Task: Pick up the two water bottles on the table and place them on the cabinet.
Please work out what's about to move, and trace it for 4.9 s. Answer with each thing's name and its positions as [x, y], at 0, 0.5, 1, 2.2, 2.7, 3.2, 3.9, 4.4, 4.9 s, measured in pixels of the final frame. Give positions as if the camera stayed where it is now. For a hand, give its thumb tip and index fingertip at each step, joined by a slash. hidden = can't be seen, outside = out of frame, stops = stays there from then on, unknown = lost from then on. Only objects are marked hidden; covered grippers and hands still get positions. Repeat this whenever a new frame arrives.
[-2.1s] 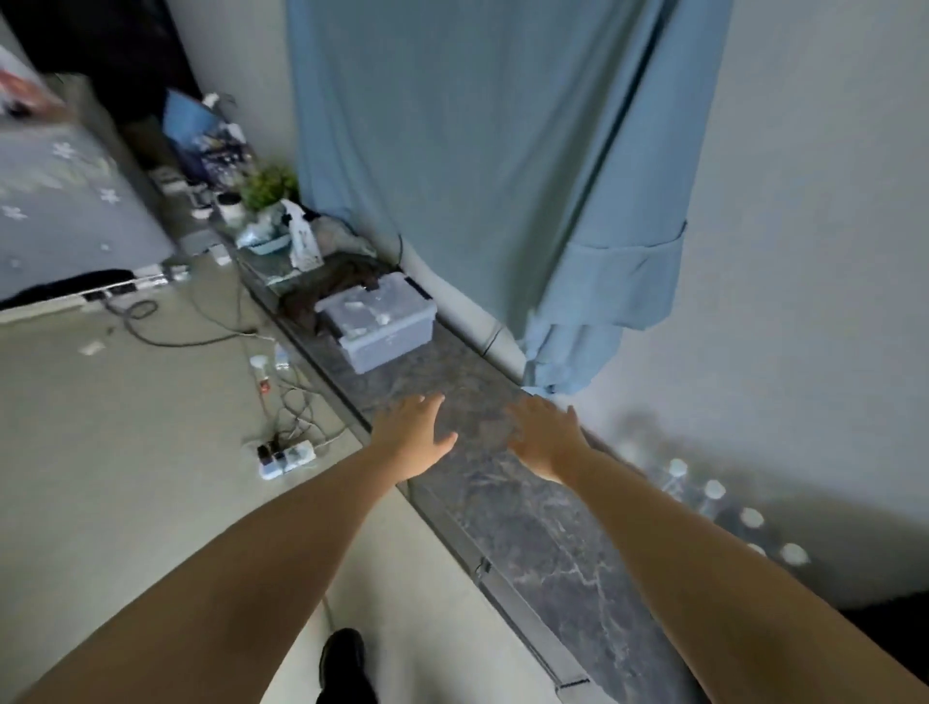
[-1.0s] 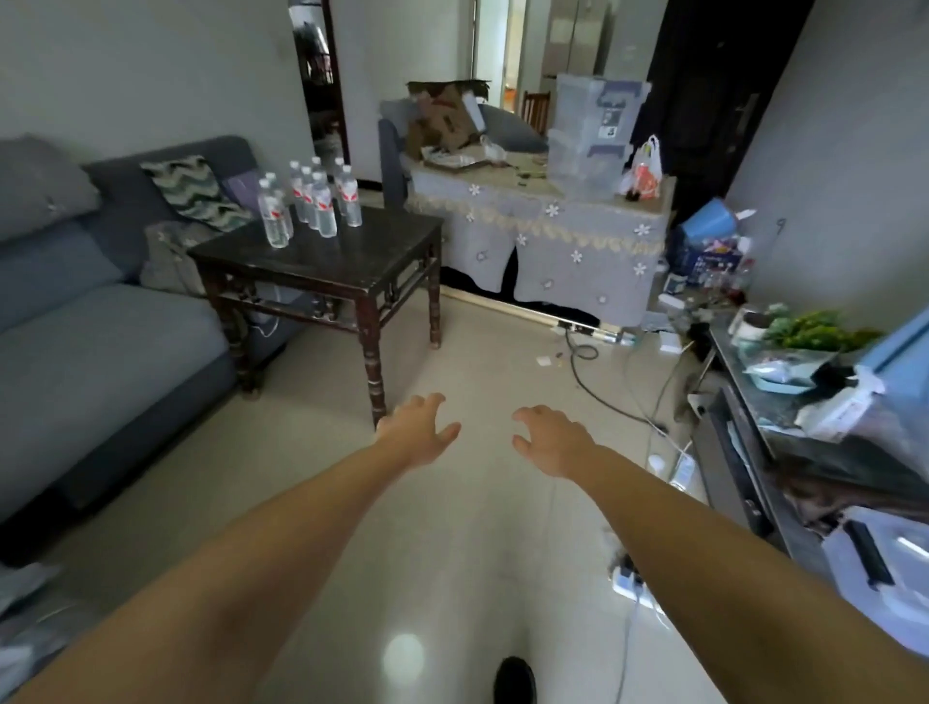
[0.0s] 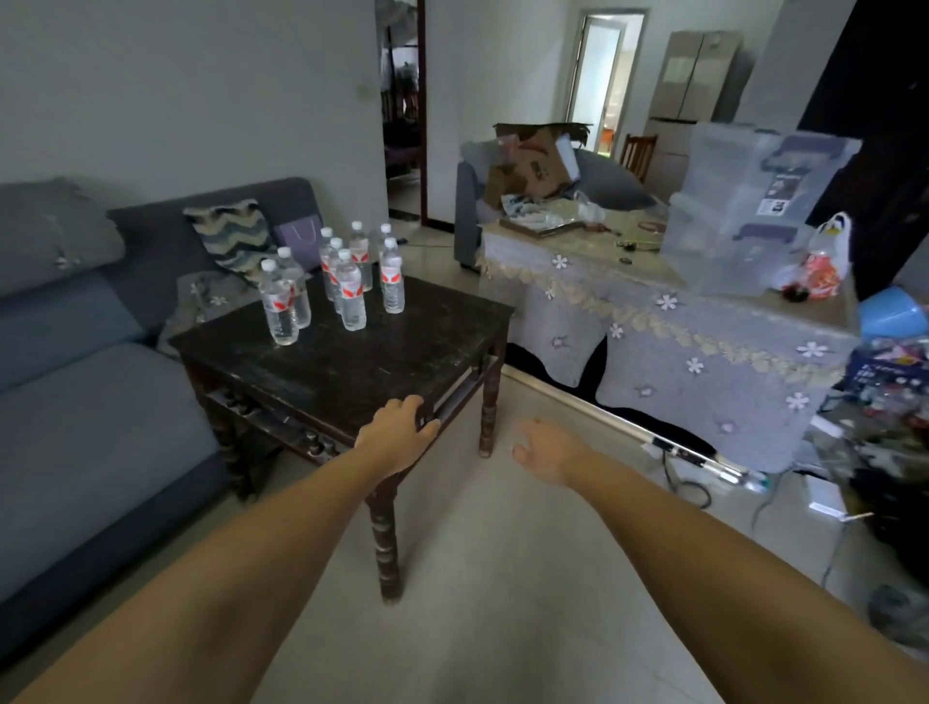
clear water bottle with red label: [350, 292] [350, 292] [350, 292] [353, 297] [411, 287] [508, 301] [822, 522] outside hidden
clear water bottle with red label: [392, 277] [392, 277] [392, 277] [396, 281] [454, 275] [560, 300] outside hidden hidden
left hand: [436, 421]/[417, 401] [428, 323]/[411, 316] [398, 301]/[378, 303] [367, 290]/[348, 302] [423, 286]/[407, 288] [518, 308]/[507, 301] [826, 552]/[822, 527] outside unknown
right hand: [513, 446]/[517, 430] [476, 333]/[477, 330] [438, 288]/[436, 286] [388, 286]/[397, 280] [443, 279]/[454, 271] [545, 305]/[563, 302] [902, 605]/outside unknown

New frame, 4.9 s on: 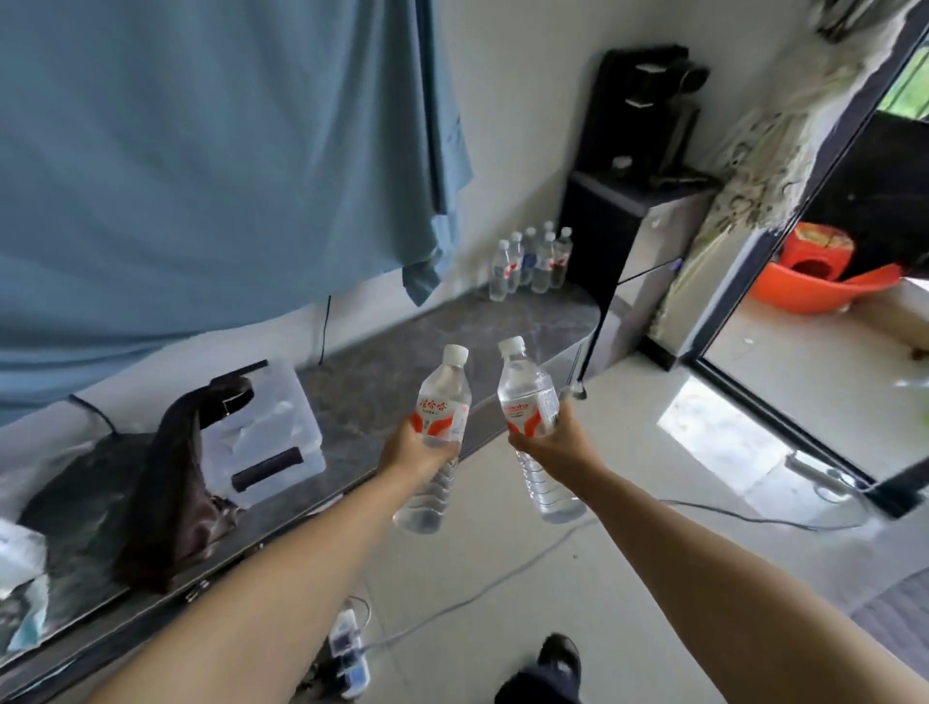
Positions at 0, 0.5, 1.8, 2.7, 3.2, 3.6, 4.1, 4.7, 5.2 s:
clear water bottle with red label: [437, 438] [559, 317] [512, 275] [519, 257] [534, 236] hidden hidden hidden hidden
clear water bottle with red label: [536, 430] [632, 296] [534, 267] [534, 254] [549, 230] hidden hidden hidden hidden
left hand: [460, 443]/[436, 429] [577, 326]/[547, 330] [524, 283]/[507, 282] [521, 268]/[506, 264] [497, 222]/[482, 232] [464, 273]/[437, 285] [482, 510]/[446, 560] outside unknown
right hand: [507, 435]/[535, 417] [607, 307]/[627, 297] [524, 274]/[533, 269] [531, 257]/[539, 253] [509, 222]/[497, 222] [466, 269]/[450, 271] [457, 455]/[426, 466] outside unknown

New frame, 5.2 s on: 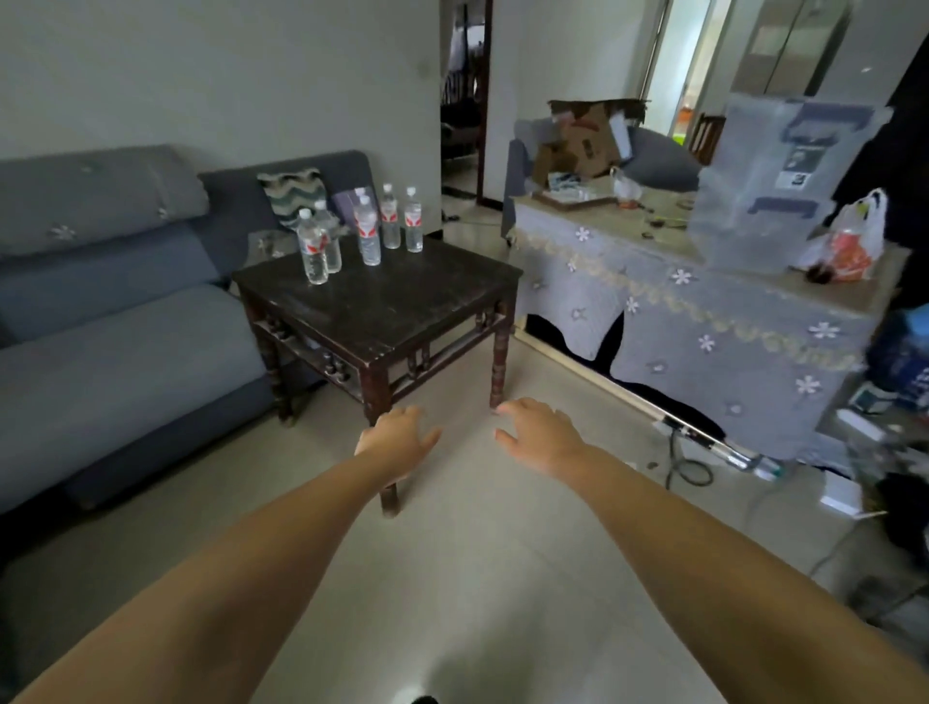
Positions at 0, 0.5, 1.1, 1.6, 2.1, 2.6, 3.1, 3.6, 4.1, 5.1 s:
clear water bottle with red label: [312, 248] [312, 248] [312, 248] [312, 248] [310, 253] [308, 255] [335, 266] [429, 251] [586, 294] [807, 656]
clear water bottle with red label: [328, 238] [328, 238] [328, 238] [328, 238] [327, 237] [328, 238] [371, 248] [465, 243] [639, 301] outside
left hand: [440, 427]/[422, 412] [419, 307]/[406, 306] [388, 258]/[373, 263] [339, 254]/[322, 257] [329, 260]/[304, 256] [323, 256]/[305, 256] [347, 258]/[333, 270] [443, 246]/[431, 255] [598, 301]/[592, 302] [781, 671]/[819, 695]
right hand: [495, 428]/[499, 409] [460, 315]/[463, 308] [418, 250]/[415, 246] [365, 244]/[365, 243] [325, 247]/[334, 237] [323, 245]/[328, 242] [365, 251]/[370, 248] [456, 238]/[469, 245] [626, 289]/[650, 305] outside

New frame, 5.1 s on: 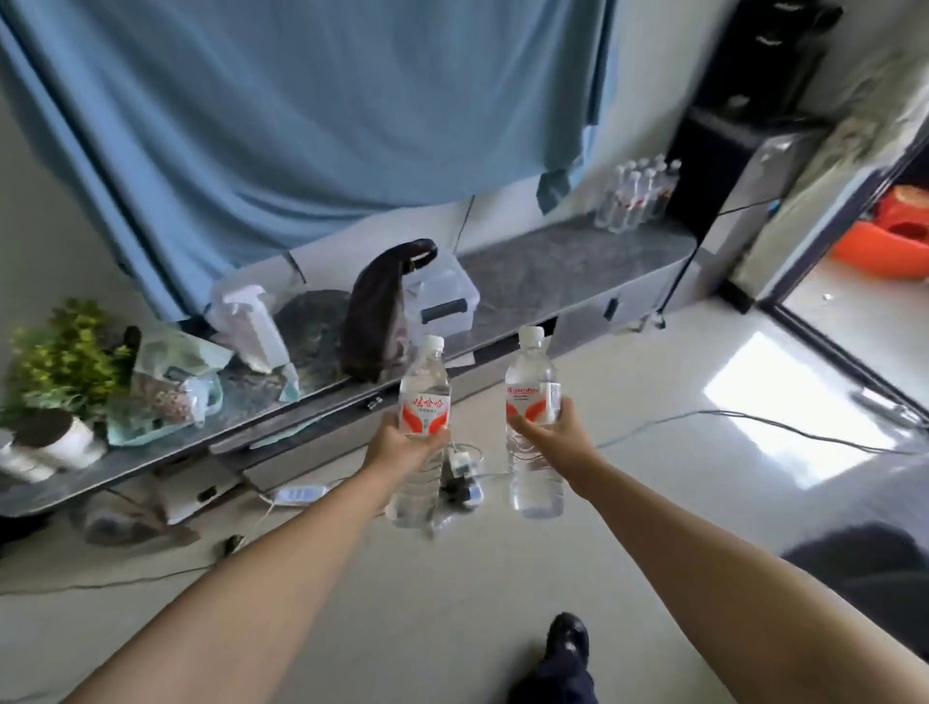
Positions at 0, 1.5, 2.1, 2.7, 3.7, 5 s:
clear water bottle with red label: [421, 431] [727, 191] [741, 163] [705, 154] [668, 196] hidden
clear water bottle with red label: [533, 422] [785, 189] [789, 155] [730, 152] [680, 196] hidden
left hand: [451, 433]/[425, 423] [747, 193]/[725, 197] [755, 163]/[737, 172] [716, 162]/[698, 156] [678, 200]/[659, 199] [676, 137]/[658, 141]
right hand: [508, 416]/[533, 409] [770, 182]/[778, 188] [777, 148]/[780, 156] [722, 155]/[722, 160] [675, 201]/[681, 199] [670, 133]/[653, 138]

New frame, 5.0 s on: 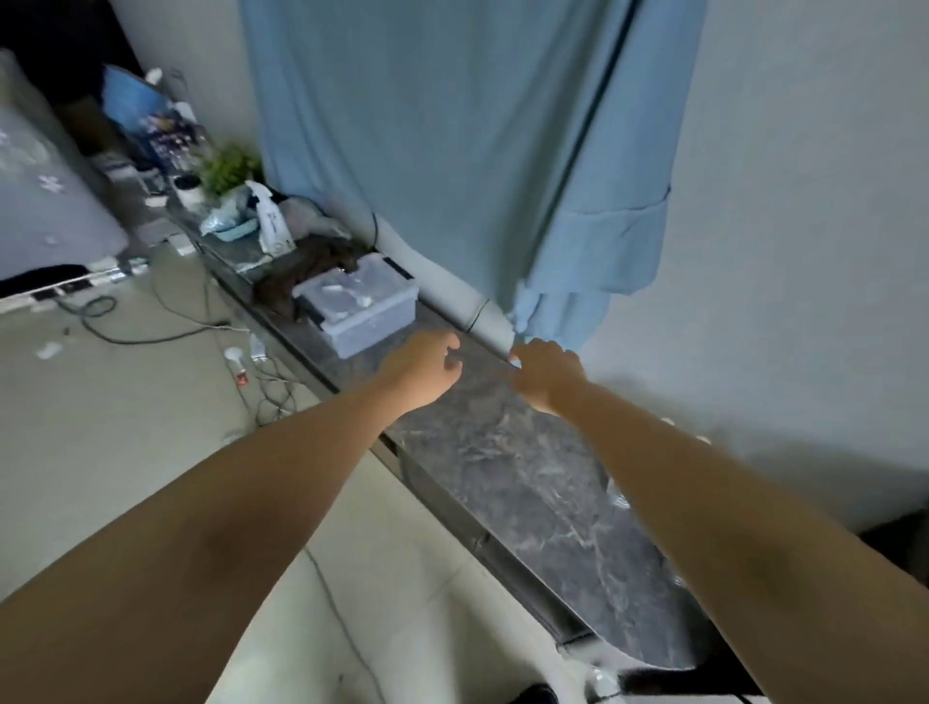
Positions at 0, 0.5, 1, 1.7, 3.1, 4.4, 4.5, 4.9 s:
left hand: [457, 358]/[453, 343] outside/[2, 379] outside outside outside outside outside outside
right hand: [516, 367]/[512, 355] [123, 374]/[135, 368] outside outside outside outside outside outside

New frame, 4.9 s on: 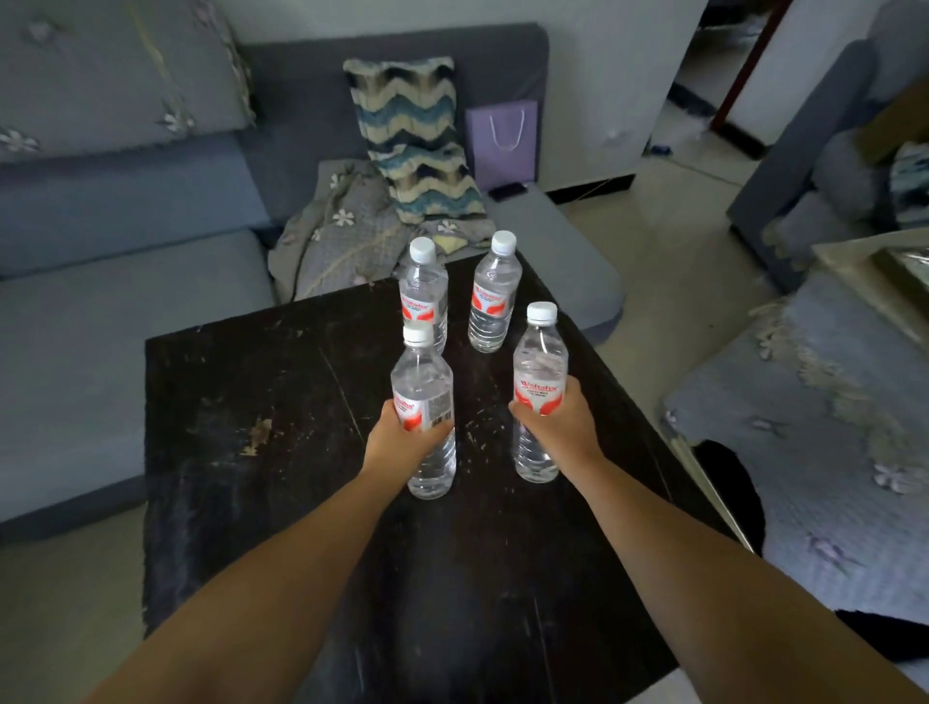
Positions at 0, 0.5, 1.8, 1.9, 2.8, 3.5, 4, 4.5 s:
clear water bottle with red label: [424, 412] [520, 507] hidden hidden hidden hidden hidden hidden
clear water bottle with red label: [539, 393] [675, 561] hidden hidden hidden hidden hidden hidden
left hand: [451, 423]/[413, 402] [549, 526]/[514, 474] unknown
right hand: [510, 404]/[544, 378] [626, 535]/[671, 516] unknown

